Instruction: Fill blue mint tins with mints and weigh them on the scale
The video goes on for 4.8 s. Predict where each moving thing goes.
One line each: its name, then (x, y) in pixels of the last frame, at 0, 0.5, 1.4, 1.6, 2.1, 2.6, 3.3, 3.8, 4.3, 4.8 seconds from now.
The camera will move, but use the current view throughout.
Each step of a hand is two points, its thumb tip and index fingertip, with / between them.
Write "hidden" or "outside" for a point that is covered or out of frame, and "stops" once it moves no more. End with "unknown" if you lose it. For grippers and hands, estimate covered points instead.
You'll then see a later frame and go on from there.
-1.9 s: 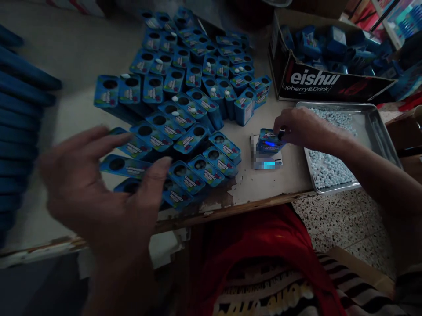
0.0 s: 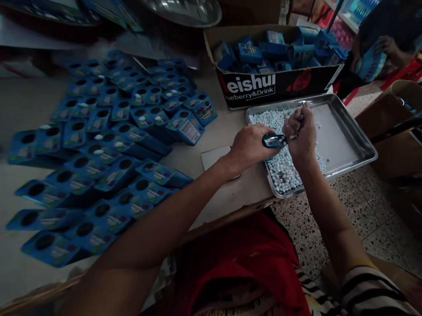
blue mint tin: (273, 140) (217, 144) (203, 157) stops
handful of white mints: (297, 125) hidden hidden hidden (269, 145) (215, 146) hidden hidden hidden hidden
left hand: (277, 149)/(277, 136) (226, 152)/(222, 138) (96, 213)/(102, 198) (102, 210)/(105, 198) (145, 187)/(149, 180) (132, 188)/(140, 175) (134, 183)/(145, 170) (166, 161)/(171, 153) (186, 157)/(191, 156) (190, 147)/(198, 139)

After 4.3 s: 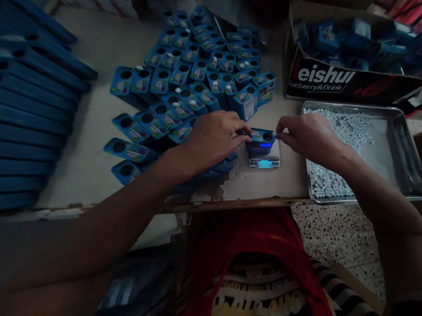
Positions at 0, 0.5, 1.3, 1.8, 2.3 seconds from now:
left hand: (248, 135)/(250, 135) (257, 127)/(263, 121) (211, 132)/(213, 122) (240, 134)/(240, 123) (236, 131)/(238, 123)
right hand: (279, 134)/(279, 136) (273, 122)/(274, 119) (267, 128)/(264, 128) (286, 131)/(287, 124) (272, 132)/(266, 133)

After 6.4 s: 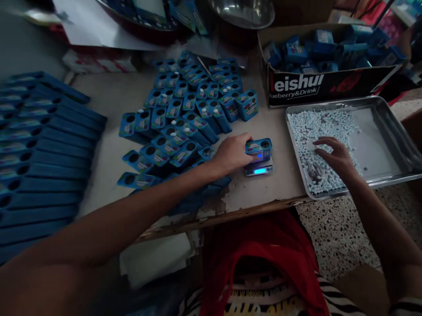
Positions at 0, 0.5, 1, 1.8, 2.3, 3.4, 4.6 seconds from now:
blue mint tin: (258, 149) (305, 124) (308, 142) (283, 132) (255, 147) stops
handful of white mints: hidden (305, 153) (304, 153) (304, 151) (300, 147) (285, 134) hidden
left hand: (257, 158)/(253, 144) (307, 138)/(313, 143) (303, 135)/(312, 140) (281, 139)/(278, 125) (248, 158)/(249, 136) (239, 146)/(240, 125) (247, 149)/(248, 129)
right hand: (315, 149)/(316, 144) (311, 138)/(309, 140) (312, 139)/(310, 139) (305, 140)/(305, 138) (294, 138)/(295, 137) (268, 127)/(270, 123) (261, 125)/(268, 125)

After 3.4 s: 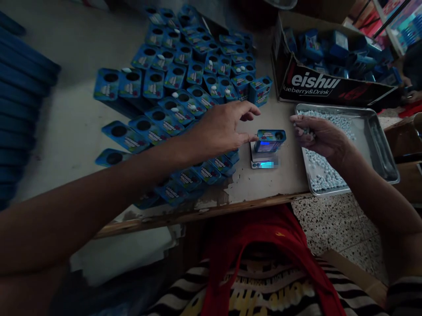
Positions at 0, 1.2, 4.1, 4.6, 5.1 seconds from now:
blue mint tin: hidden hidden (225, 146) (268, 140) (271, 139)
left hand: (257, 138)/(259, 115) (262, 142)/(263, 121) (58, 84)/(51, 56) (116, 102)/(118, 80) (231, 135)/(228, 107)
right hand: (290, 124)/(292, 121) (284, 121)/(288, 122) (241, 134)/(225, 142) (276, 142)/(277, 141) (324, 132)/(324, 146)

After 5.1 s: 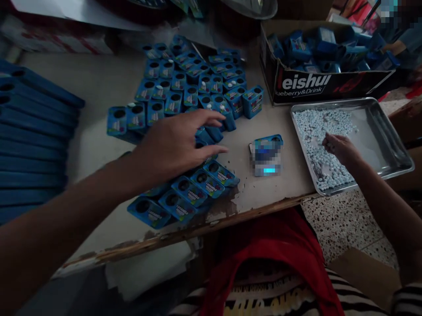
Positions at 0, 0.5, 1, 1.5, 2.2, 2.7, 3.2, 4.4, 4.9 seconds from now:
blue mint tin: (268, 146) (284, 134) (333, 130) (319, 129) (265, 149) (268, 147) (268, 147) (277, 128) outside
handful of white mints: hidden hidden (312, 141) (310, 142) (312, 141) (329, 138) hidden hidden hidden
left hand: (228, 148)/(222, 121) (280, 144)/(277, 133) (337, 122)/(331, 134) (311, 125)/(318, 123) (264, 160)/(258, 135) (251, 145)/(251, 125) (252, 158)/(248, 126) (272, 132)/(261, 120) outside
right hand: (322, 129)/(325, 143) (314, 120)/(300, 132) (316, 129)/(312, 130) (316, 131)/(314, 131) (317, 128)/(313, 128) (341, 122)/(334, 129) unknown

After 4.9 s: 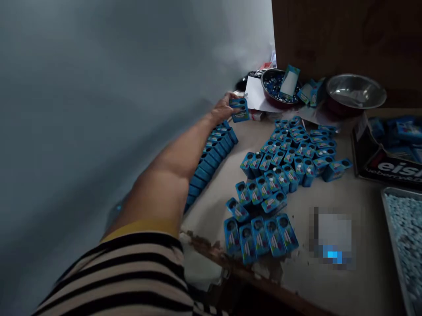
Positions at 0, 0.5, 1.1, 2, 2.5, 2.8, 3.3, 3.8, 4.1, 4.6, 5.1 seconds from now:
blue mint tin: (239, 108) (229, 130) (222, 145) hidden hidden hidden hidden hidden hidden hidden hidden
blue mint tin: (287, 232) (287, 232) (287, 233) (353, 245) (353, 245) (353, 245) (344, 234) (347, 237) stops
handful of white mints: hidden hidden hidden hidden hidden outside outside outside outside outside (398, 257)
left hand: (247, 104)/(241, 100) (243, 129)/(235, 127) (277, 218)/(278, 210) (291, 253)/(291, 249) (322, 242)/(328, 225) (330, 234)/(339, 208) (336, 248)/(336, 216) (330, 242)/(329, 216) (329, 241)/(328, 214) (332, 242)/(336, 211) (334, 245)/(339, 216)

